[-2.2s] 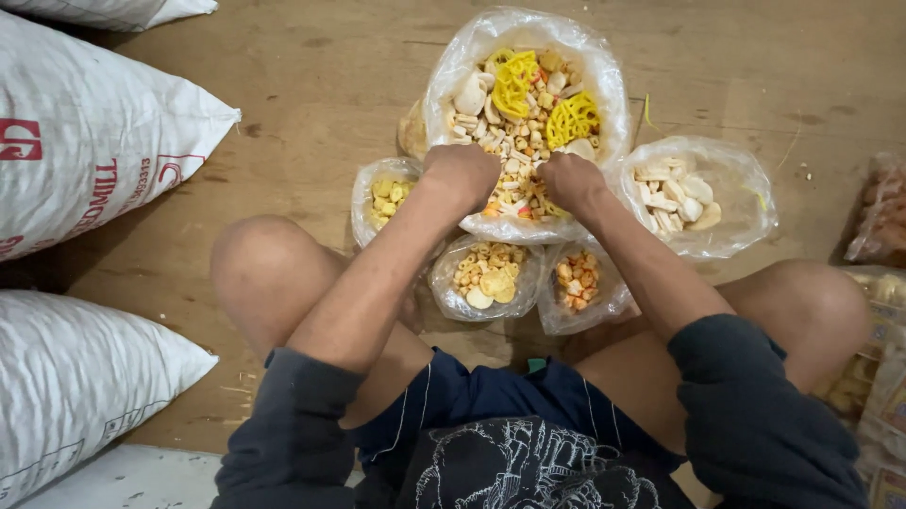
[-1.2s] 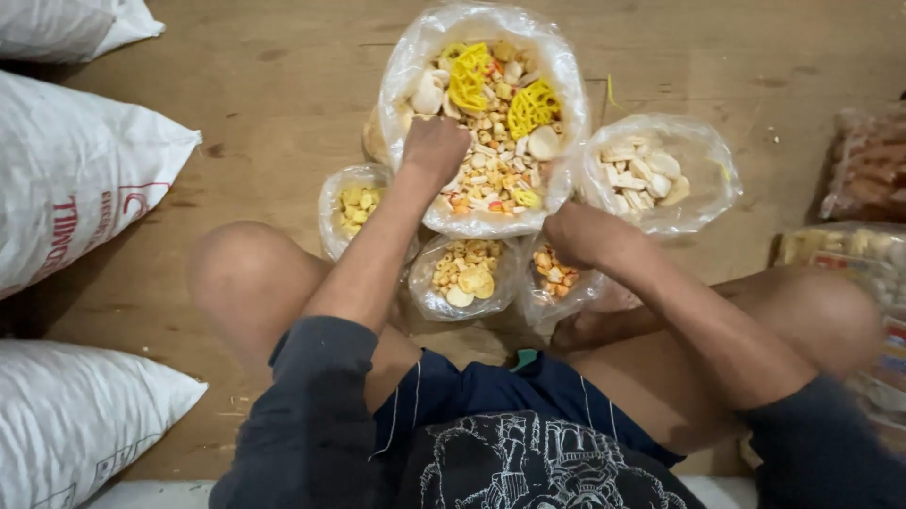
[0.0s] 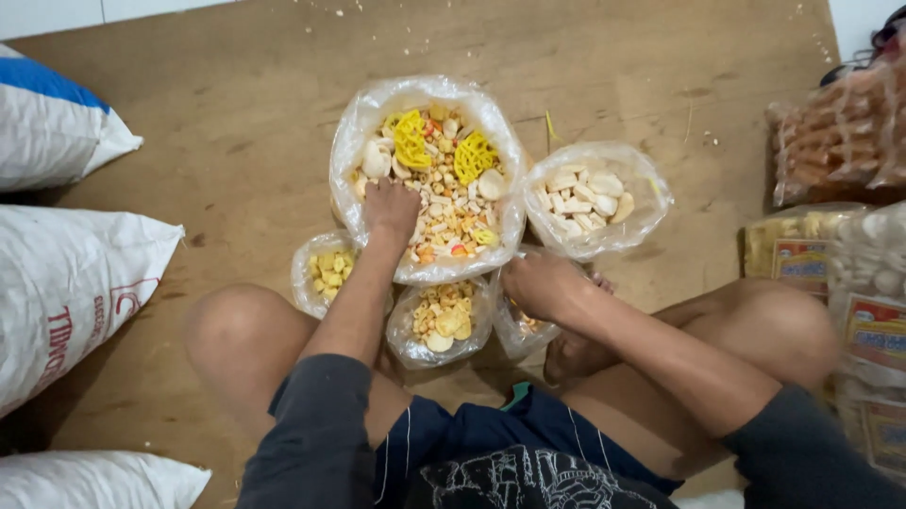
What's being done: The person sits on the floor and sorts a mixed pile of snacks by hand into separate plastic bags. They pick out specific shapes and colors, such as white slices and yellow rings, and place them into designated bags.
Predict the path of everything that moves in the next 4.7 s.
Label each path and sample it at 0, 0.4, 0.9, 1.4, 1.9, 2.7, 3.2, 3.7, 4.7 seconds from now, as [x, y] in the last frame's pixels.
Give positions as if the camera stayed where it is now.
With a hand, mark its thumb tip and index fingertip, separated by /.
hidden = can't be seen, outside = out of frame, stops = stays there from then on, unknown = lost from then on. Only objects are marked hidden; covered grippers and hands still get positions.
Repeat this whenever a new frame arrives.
left hand: [415, 211]/[407, 210] [433, 210]/[430, 200] [470, 236]/[480, 182] [435, 233]/[437, 195] [420, 243]/[418, 210] [403, 253]/[399, 223] [402, 247]/[399, 225] stops
right hand: [520, 292]/[519, 289] [521, 270]/[516, 263] [478, 234]/[469, 213] [545, 300]/[528, 283] [509, 220]/[502, 214] [472, 229]/[470, 220] [456, 224]/[440, 220] [464, 225]/[451, 219] [457, 220]/[451, 217]

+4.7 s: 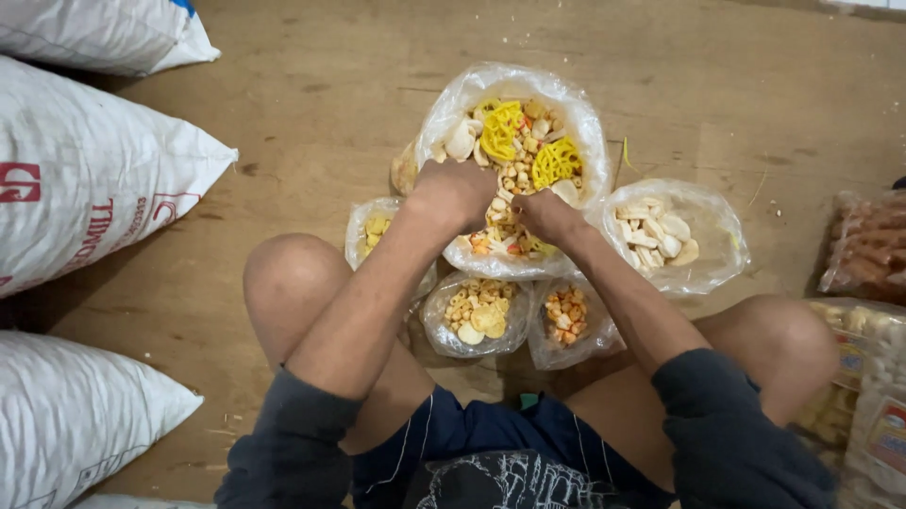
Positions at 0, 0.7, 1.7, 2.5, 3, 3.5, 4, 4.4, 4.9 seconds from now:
pale yellow round chip: hidden [541, 199] [498, 326] [492, 321] [492, 321] [492, 321] hidden hidden hidden
left hand: [474, 229]/[473, 209] [539, 217]/[536, 197] [488, 343]/[483, 323] [465, 314]/[472, 307] [479, 287]/[486, 280] [455, 242]/[460, 240] [444, 230]/[450, 234] [456, 234]/[460, 239] [501, 270]/[503, 265]
right hand: [520, 219]/[514, 214] [552, 207]/[550, 196] [507, 333]/[504, 316] [503, 337]/[498, 320] [517, 244]/[511, 229] [498, 211]/[486, 189] [497, 208]/[496, 197] [503, 207]/[503, 202] [523, 274]/[511, 278]

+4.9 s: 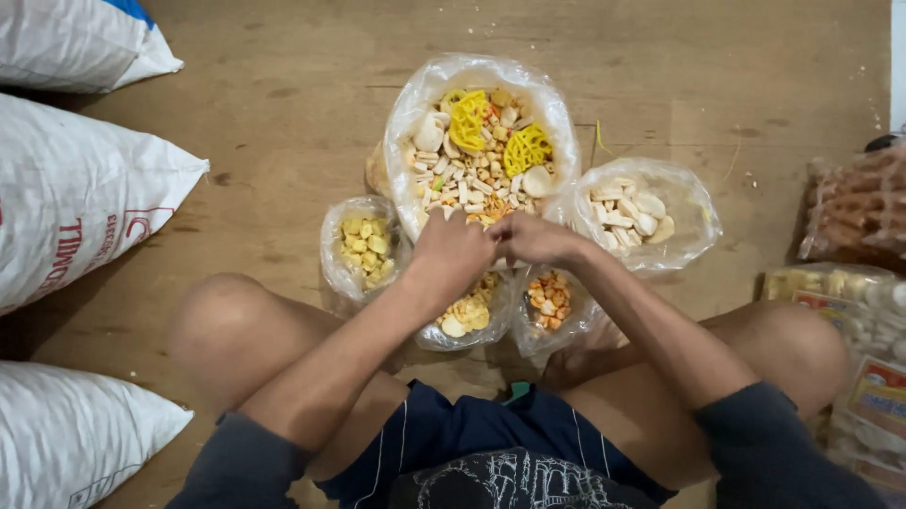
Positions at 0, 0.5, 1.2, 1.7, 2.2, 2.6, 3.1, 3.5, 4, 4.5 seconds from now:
small tan ring snacks: hidden hidden hidden hidden hidden hidden [496, 194] [521, 204] [515, 215] [513, 215]
left hand: [472, 259]/[475, 254] [462, 293]/[467, 296] [401, 223]/[413, 226] [410, 231]/[421, 236] [411, 230]/[419, 229] [413, 237]/[420, 231] [464, 194]/[483, 179] [507, 205]/[505, 202] [497, 216]/[496, 208] [491, 210]/[500, 205]
right hand: [493, 261]/[483, 266] [505, 236]/[504, 224] [490, 186]/[485, 181] [492, 184]/[485, 185] [494, 189]/[482, 188] [492, 186]/[485, 181] [499, 198]/[497, 183] [517, 211]/[508, 195] [519, 222]/[509, 200] [518, 224]/[511, 203]

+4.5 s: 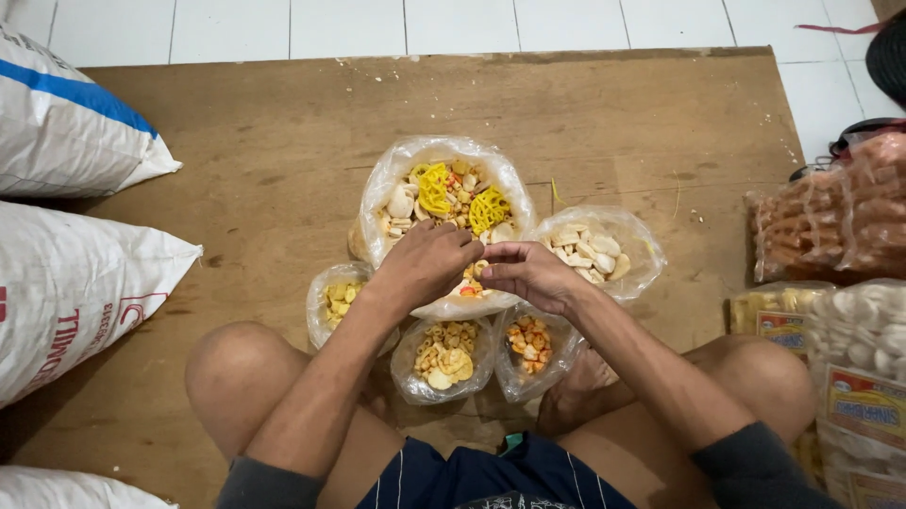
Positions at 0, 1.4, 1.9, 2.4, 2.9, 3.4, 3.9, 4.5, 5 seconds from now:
left hand: [459, 265]/[466, 259] [465, 289]/[465, 270] [456, 368]/[467, 351] [427, 313]/[431, 311] [427, 300]/[428, 288] [418, 284]/[422, 281] stops
right hand: [483, 275]/[476, 257] [474, 281]/[475, 260] [467, 383]/[467, 359] [464, 312]/[455, 297] [466, 255]/[455, 225] [471, 250]/[463, 236] [466, 258]/[456, 237] [471, 256]/[469, 251] [470, 243]/[464, 231]

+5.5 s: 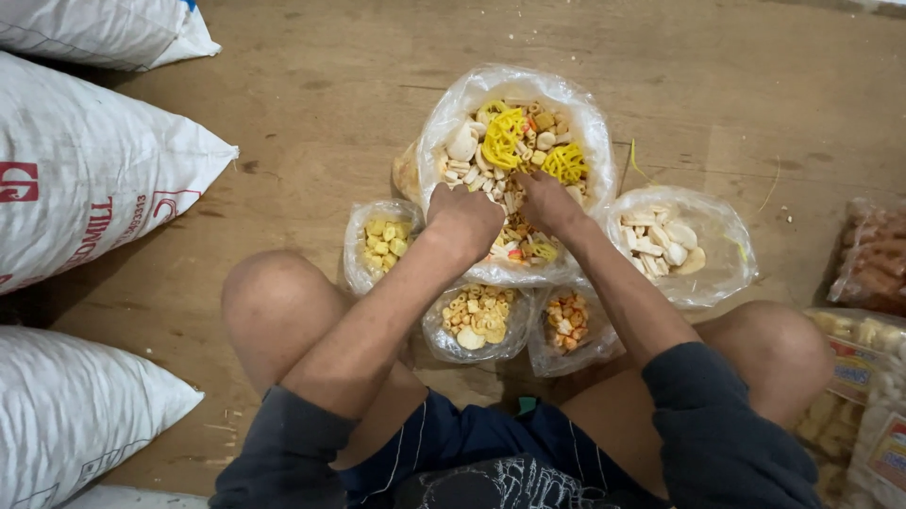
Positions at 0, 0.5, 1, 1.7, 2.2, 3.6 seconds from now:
left hand: [472, 233]/[478, 237] [471, 231]/[480, 234] [467, 234]/[476, 235] [467, 232]/[478, 229] [472, 237]/[476, 231] [523, 198]/[538, 180]
right hand: [525, 203]/[514, 177] [522, 212]/[514, 205] [522, 219]/[516, 209] [520, 224]/[513, 216] [517, 233]/[512, 221] [540, 201]/[548, 186]

